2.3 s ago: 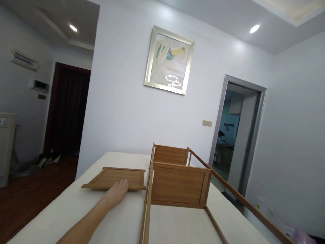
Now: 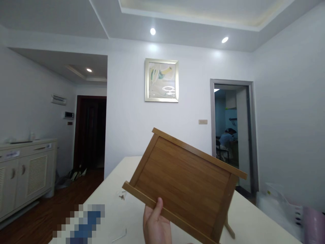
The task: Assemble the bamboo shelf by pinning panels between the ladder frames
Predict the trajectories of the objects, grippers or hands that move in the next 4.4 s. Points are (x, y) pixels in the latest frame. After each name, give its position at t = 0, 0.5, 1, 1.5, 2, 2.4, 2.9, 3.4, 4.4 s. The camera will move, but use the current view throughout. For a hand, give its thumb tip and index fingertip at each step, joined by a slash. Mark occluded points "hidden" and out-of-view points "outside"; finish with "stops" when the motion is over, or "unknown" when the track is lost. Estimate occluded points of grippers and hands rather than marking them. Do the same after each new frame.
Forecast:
bamboo shelf panel: (184, 185) (204, 205) (192, 201) (186, 198) (180, 201) (180, 203) (183, 202) stops
left hand: (158, 195)/(155, 187) (186, 220)/(182, 222) unknown

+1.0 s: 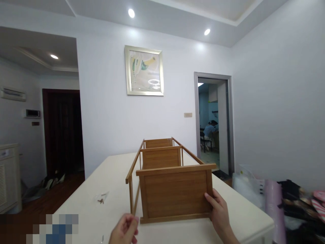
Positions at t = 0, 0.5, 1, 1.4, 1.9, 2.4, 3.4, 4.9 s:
bamboo shelf panel: (175, 193) (169, 190) (163, 195) (164, 196) (167, 195) (168, 193) (169, 193) (172, 191)
right hand: (205, 192)/(205, 188) (198, 191)/(198, 189) (194, 189)/(194, 184) (195, 190)/(195, 184) (197, 191)/(200, 187) (198, 190)/(198, 188) (198, 189)/(198, 192) (197, 189)/(198, 192)

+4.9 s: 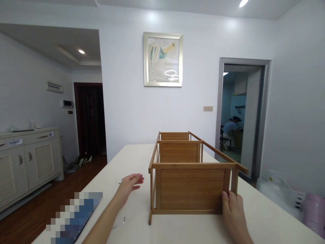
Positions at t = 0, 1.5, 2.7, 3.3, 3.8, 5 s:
left hand: (140, 174)/(142, 178) (155, 166)/(155, 166) (151, 165)/(149, 164) (152, 166)/(150, 167) (152, 167)/(151, 166) (151, 162)/(149, 174)
right hand: (225, 193)/(223, 195) (224, 194)/(224, 194) (181, 164)/(185, 171) stops

